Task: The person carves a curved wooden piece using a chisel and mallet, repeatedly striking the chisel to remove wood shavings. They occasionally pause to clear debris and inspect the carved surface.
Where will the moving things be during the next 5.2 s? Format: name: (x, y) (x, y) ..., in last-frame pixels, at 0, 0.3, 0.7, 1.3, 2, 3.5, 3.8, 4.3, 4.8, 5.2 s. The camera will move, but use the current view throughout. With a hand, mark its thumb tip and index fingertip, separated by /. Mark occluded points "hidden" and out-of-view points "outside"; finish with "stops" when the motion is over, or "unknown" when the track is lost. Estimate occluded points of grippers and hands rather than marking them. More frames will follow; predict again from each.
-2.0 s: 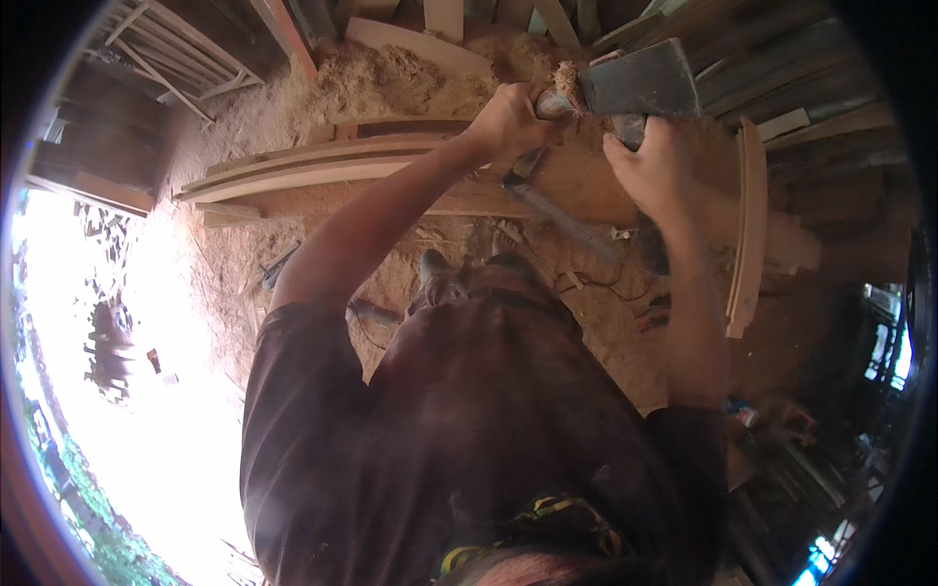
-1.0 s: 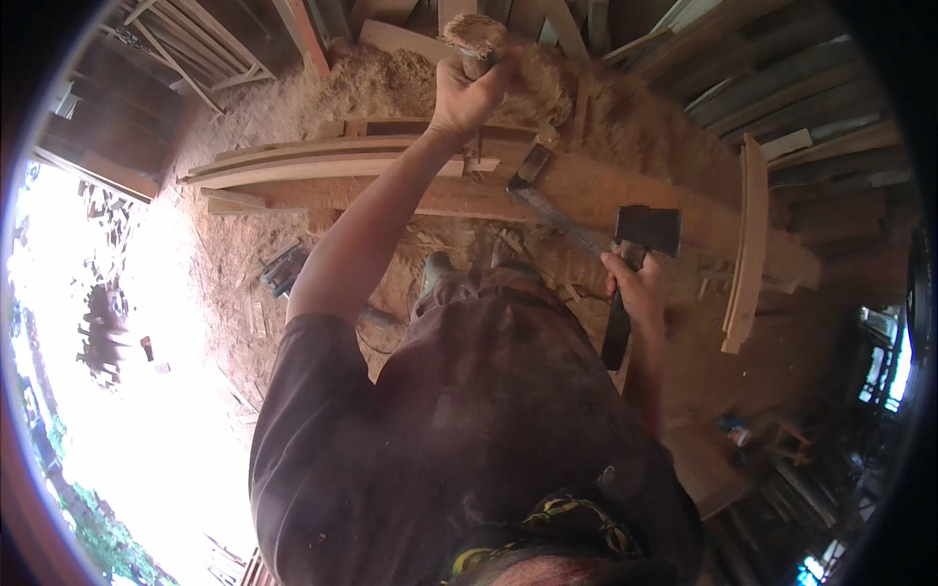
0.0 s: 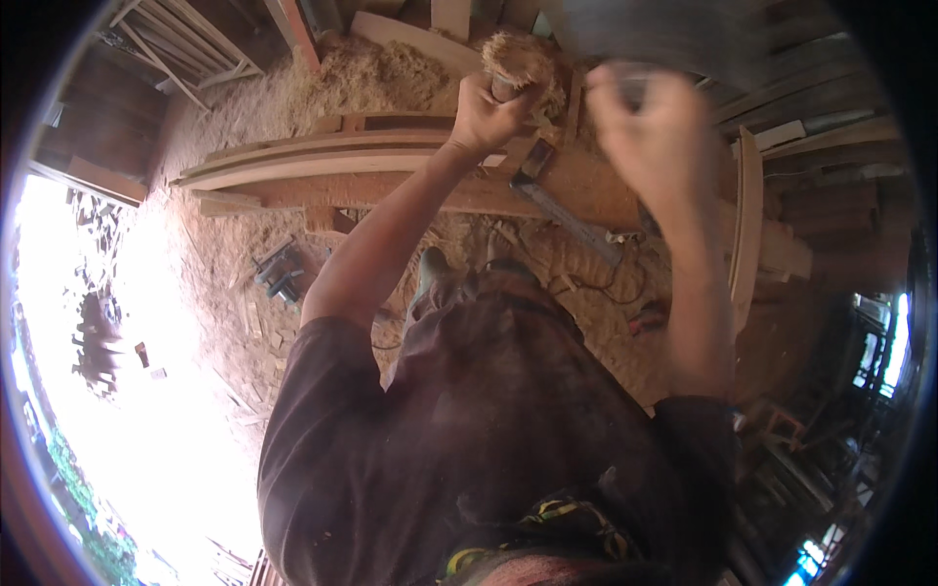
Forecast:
wide chisel with frayed wooden handle: (506, 91) (515, 95) (568, 179) (579, 174) (659, 227) (668, 144) (584, 103) (489, 102) (472, 144) (452, 135)
hatchet used as a mallet: (645, 59) (637, 67) (660, 177) (634, 239) hidden hidden hidden hidden (644, 218) (644, 218)
curved grooved wooden piece: (334, 154) (334, 154) (334, 154) (334, 154) (341, 161) (334, 170) (342, 176) (346, 186) (344, 173) (342, 167)
left hand: (547, 86)/(539, 88) (549, 96)/(540, 93) (573, 191)/(579, 169) (603, 188)/(602, 166) (471, 173)/(469, 147) (359, 177)/(330, 129) (374, 179)/(352, 139) (378, 185)/(355, 155) (384, 184)/(361, 154) (391, 179)/(363, 150)
right hand: (583, 93)/(611, 96) (595, 94)/(618, 97) (637, 190)/(641, 186) (621, 243)/(634, 228) (614, 185)/(605, 184) (687, 106)/(670, 122) (617, 60)/(618, 85) (487, 83)/(500, 98) (447, 156)/(469, 154) (436, 147)/(455, 142)

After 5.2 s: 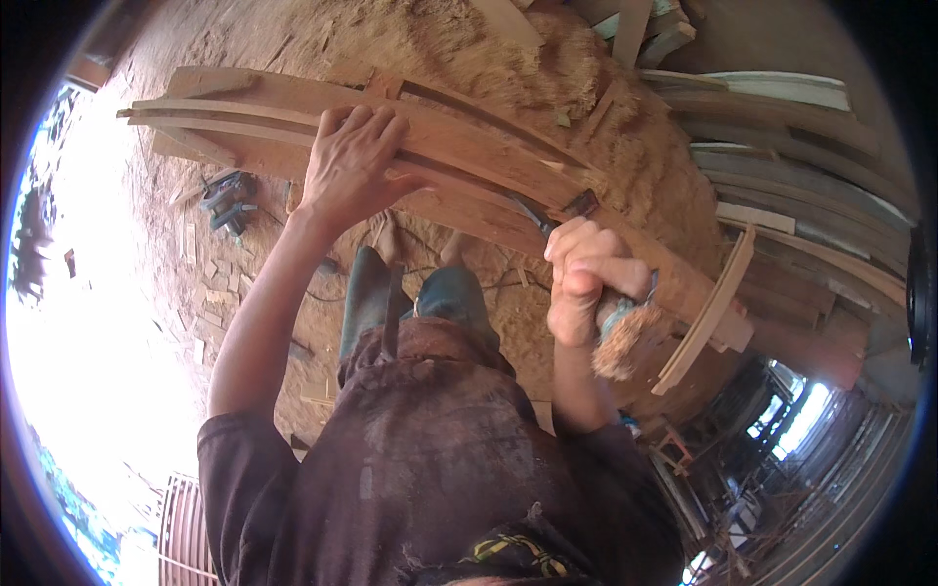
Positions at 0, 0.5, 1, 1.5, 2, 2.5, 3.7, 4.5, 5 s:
wide chisel with frayed wooden handle: (583, 271) (582, 173) (585, 178) (623, 178) (672, 256) (616, 222) (663, 293) (687, 255) (693, 247)
curved grooved wooden piece: (359, 144) (347, 141) (341, 145) (374, 153) (364, 137) (353, 135) (430, 158) (404, 155) (383, 149)
left hand: (420, 183)/(398, 135) (428, 174)/(403, 127) (432, 175)/(406, 124) (425, 173)/(399, 122) (397, 161)/(372, 117) (385, 168)/(366, 124) (491, 186)/(492, 173) (468, 185)/(465, 179) (409, 197)/(403, 151)
right hand: (563, 284)/(577, 272) (569, 130)/(571, 163) (601, 114)/(605, 155) (626, 114)/(627, 149) (723, 226)/(703, 232) (668, 204)/(652, 208) (702, 266)/(687, 273) (705, 231)/(689, 244) (719, 213)/(701, 238)

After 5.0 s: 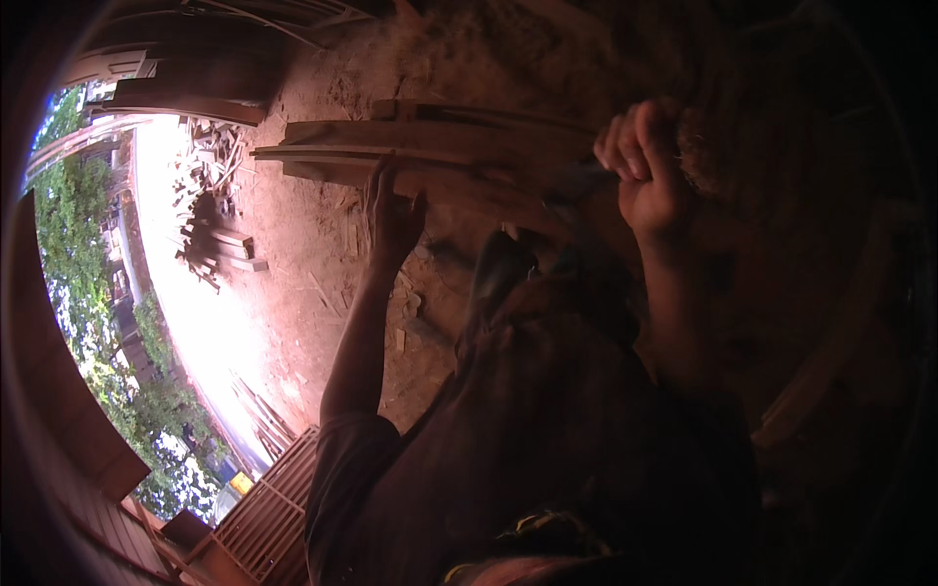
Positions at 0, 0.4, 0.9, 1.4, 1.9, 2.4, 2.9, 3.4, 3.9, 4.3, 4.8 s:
wide chisel with frayed wooden handle: (623, 168) (475, 132) (428, 244) (416, 240) (419, 234) (400, 229) (384, 222) (357, 214) (330, 205) (289, 178) (320, 128)
curved grooved wooden piece: (388, 158) (386, 157) (390, 167) (385, 166) (389, 161) (392, 161) (388, 156) (374, 158) (375, 156) (373, 155) (367, 155)
left hand: (425, 189)/(403, 157) (445, 183)/(417, 134) (450, 191)/(429, 147) (445, 187)/(423, 144) (391, 178)/(363, 138) (395, 180)/(368, 142) (402, 180)/(373, 138) (369, 173)/(335, 139) stops
right hand: (642, 106)/(644, 154) (443, 106)/(472, 128) (368, 285)/(407, 264) (362, 274)/(392, 260) (374, 278)/(406, 258) (357, 274)/(380, 261) (343, 269)/(379, 251) (325, 259)/(345, 244) (304, 247)/(318, 230) (271, 228)/(289, 201) (308, 114)/(329, 122)

